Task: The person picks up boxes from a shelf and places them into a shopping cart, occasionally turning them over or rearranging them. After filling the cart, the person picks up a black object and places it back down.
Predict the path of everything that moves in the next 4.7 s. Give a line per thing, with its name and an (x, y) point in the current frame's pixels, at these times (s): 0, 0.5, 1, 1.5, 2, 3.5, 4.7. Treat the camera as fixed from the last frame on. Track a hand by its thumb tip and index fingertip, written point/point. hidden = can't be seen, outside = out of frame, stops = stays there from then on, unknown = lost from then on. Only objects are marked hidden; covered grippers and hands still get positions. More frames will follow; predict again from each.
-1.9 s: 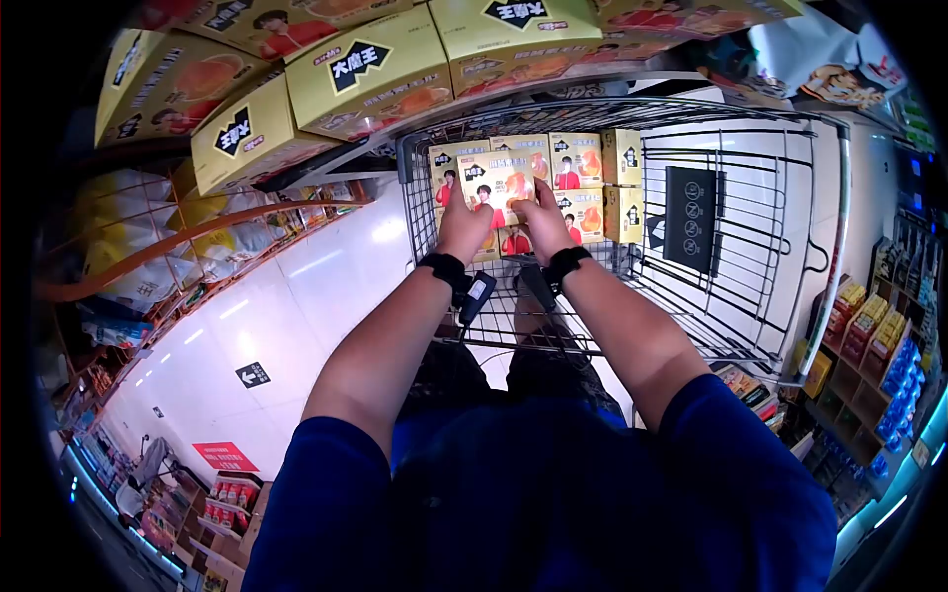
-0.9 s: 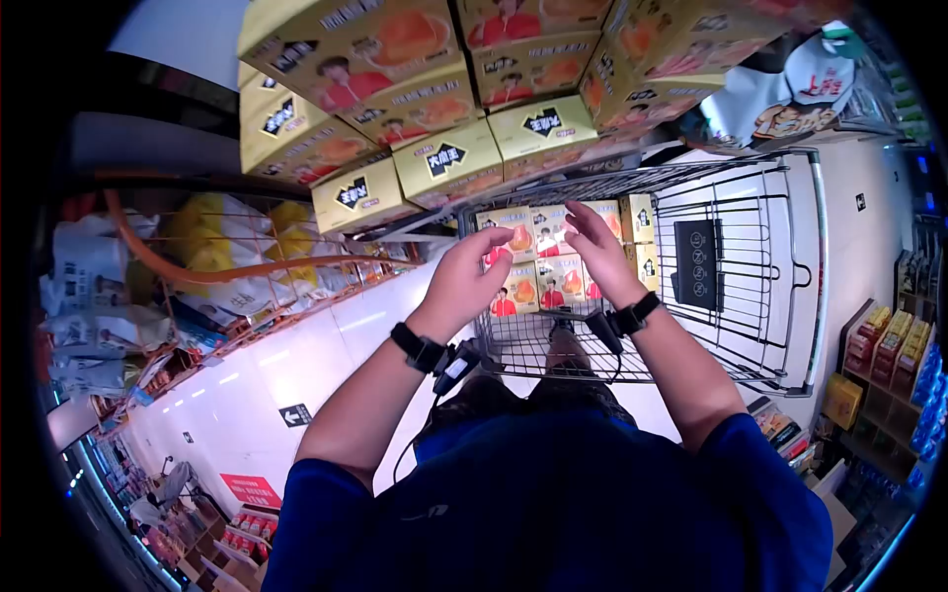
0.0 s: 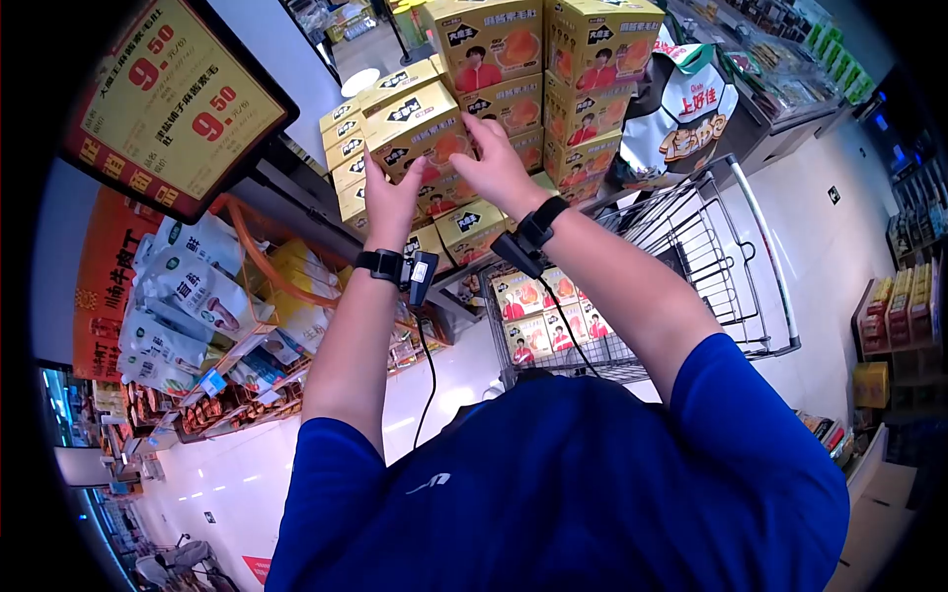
yellow snack box: (419, 133) (529, 221) (575, 299) (554, 280) stops
yellow snack box: (489, 41) hidden hidden hidden hidden (505, 143) (596, 269)
left hand: (424, 156)/(382, 134) (522, 255)/(490, 230) (566, 301)/(556, 292) (562, 293)/(552, 280) (545, 277)/(544, 273) (492, 164)/(446, 119) (593, 272)/(582, 271)
right hand: (458, 154)/(467, 116) (566, 250)/(578, 206) (591, 297)/(596, 281) (570, 285)/(573, 275) (588, 264)/(591, 254) (572, 194)/(583, 140) (613, 272)/(617, 268)

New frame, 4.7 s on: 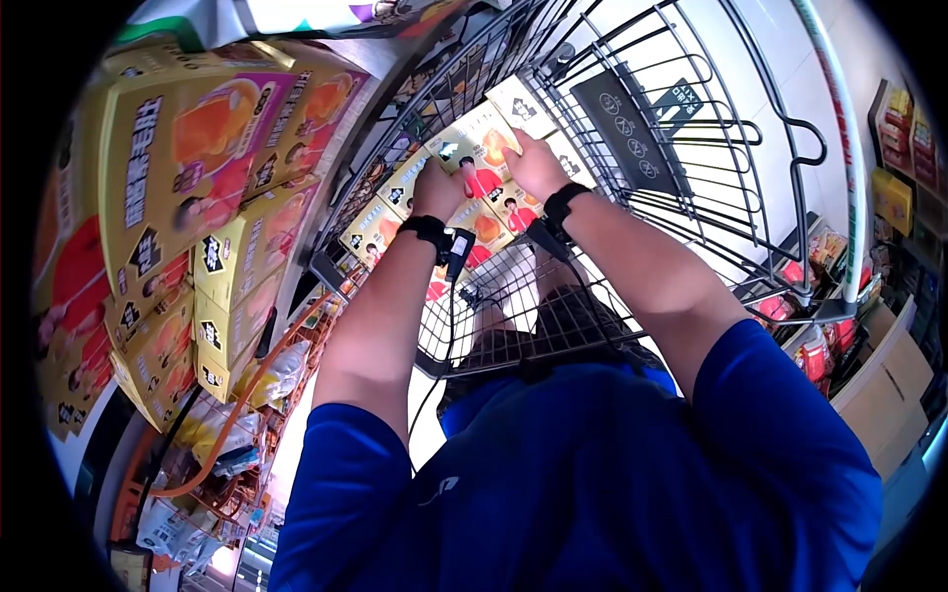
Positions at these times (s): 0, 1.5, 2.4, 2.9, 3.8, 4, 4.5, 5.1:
yellow snack box: hidden hidden (588, 313) (615, 212) (608, 204) stops

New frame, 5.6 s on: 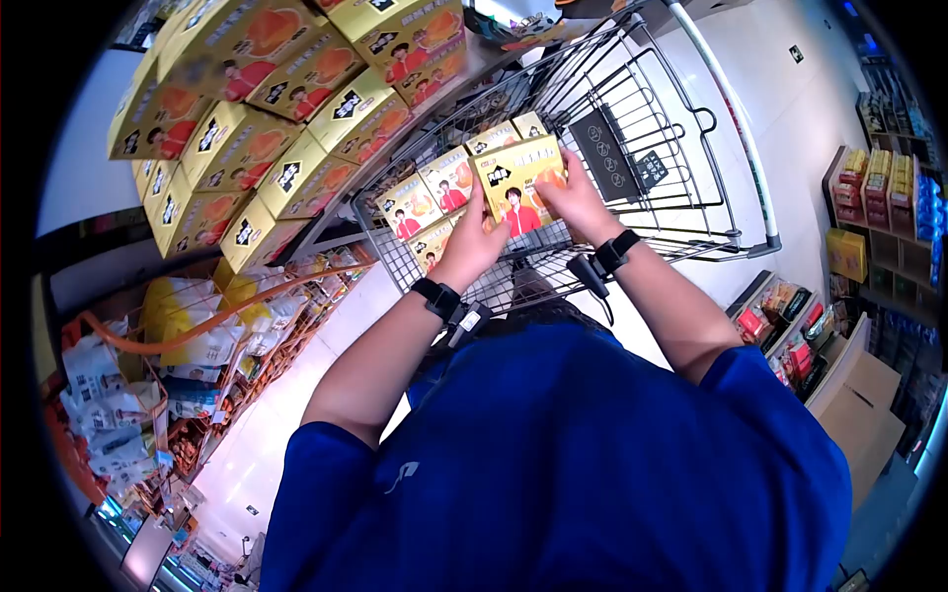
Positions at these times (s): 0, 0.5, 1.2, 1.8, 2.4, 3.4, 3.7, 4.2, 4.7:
yellow snack box: hidden hidden hidden hidden (228, 33) (469, 230) (480, 229) (481, 219) (483, 218)
left hand: (506, 220)/(476, 171) (524, 214)/(512, 202) (499, 208)/(497, 205) (459, 168)/(472, 179) (216, 90)/(181, 84) (456, 245)/(436, 221) (472, 249)/(457, 236) (469, 236)/(469, 232) (358, 159)/(368, 140)
right hand: (537, 177)/(550, 147) (529, 187)/(533, 175) (531, 190)/(535, 192) (526, 136)/(522, 142) (287, 23)/outside (488, 238)/(494, 222) (495, 238)/(496, 235) (499, 221)/(506, 225) (504, 12)/outside

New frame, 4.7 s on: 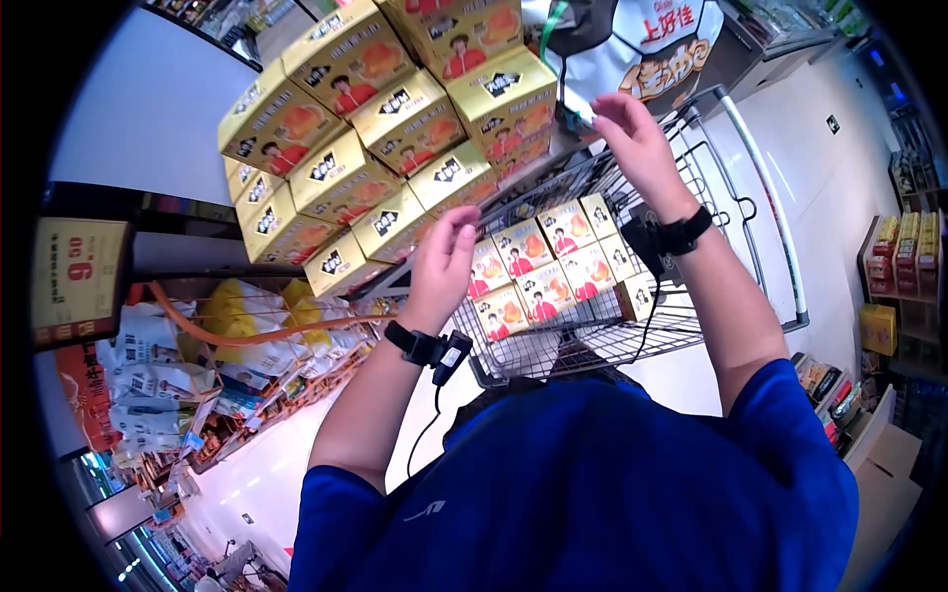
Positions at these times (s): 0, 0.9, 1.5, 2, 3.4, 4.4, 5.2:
yellow snack box: hidden (494, 106) (502, 317) stops
yellow snack box: (467, 36) (467, 36) (467, 36) (467, 36) (467, 36) (456, 17) (495, 361)
left hand: (469, 223)/(476, 209) (452, 144)/(382, 92) (491, 333)/(491, 325) (497, 320)/(495, 316) (293, 294)/(301, 274) (429, 51)/(384, 26) (463, 371)/(445, 359)
right hand: (596, 117)/(596, 99) (577, 114)/(580, 33) (529, 320)/(527, 296) (525, 319)/(534, 309) (501, 151)/(499, 134) outside (517, 349)/(537, 333)

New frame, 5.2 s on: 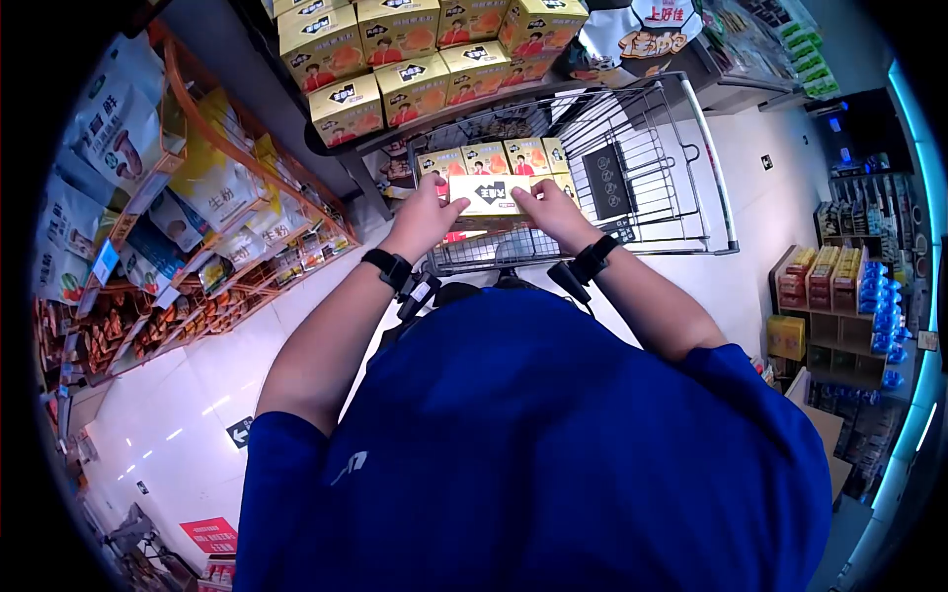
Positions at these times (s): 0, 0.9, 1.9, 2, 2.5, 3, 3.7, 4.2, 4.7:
yellow snack box: (490, 200) (471, 246) (463, 251) stops
yellow snack box: (398, 27) (398, 27) (398, 27) (398, 27) (408, 18) (396, 22) (469, 110) (527, 231) (511, 238)
left hand: (464, 196)/(442, 189) (462, 248)/(445, 247) (483, 49)/(475, 38) (500, 27)/(491, 16) outside (380, 37)/(355, 16) (457, 118)/(429, 87) (523, 225)/(512, 219) (499, 231)/(495, 233)
right hand: (514, 190)/(526, 191) (477, 243)/(484, 253) (583, 31)/(580, 30) (589, 13)/(587, 12) outside (425, 18)/(439, 14) (500, 89)/(494, 94) (535, 214)/(538, 229) (513, 225)/(510, 235)

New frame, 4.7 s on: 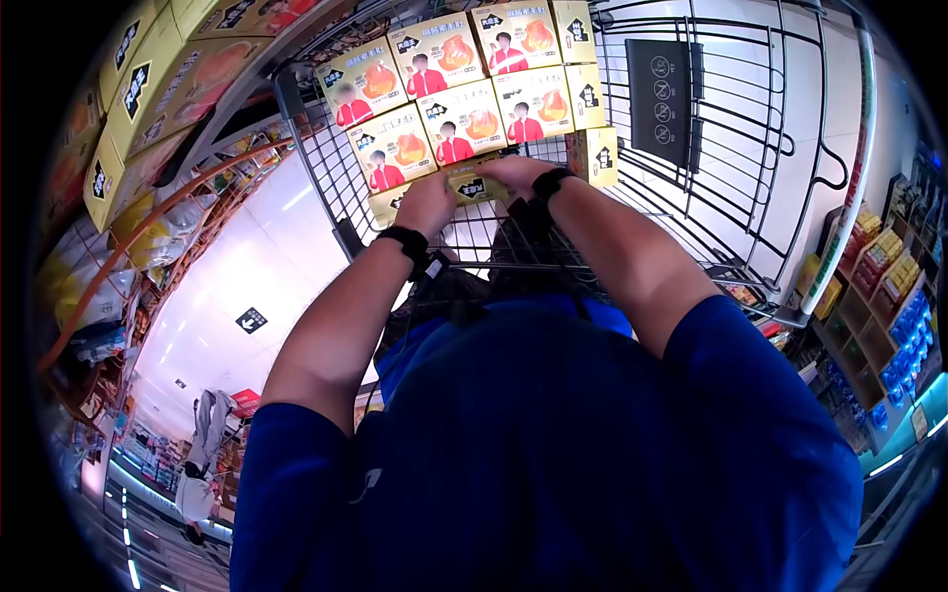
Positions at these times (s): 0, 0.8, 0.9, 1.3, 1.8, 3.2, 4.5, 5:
yellow snack box: hidden hidden hidden hidden hidden (538, 157) (525, 256) (525, 256)
left hand: (448, 184)/(446, 179) (146, 194)/(146, 159) (77, 209)/(73, 170) unknown
right hand: (475, 168)/(475, 174) outside unknown

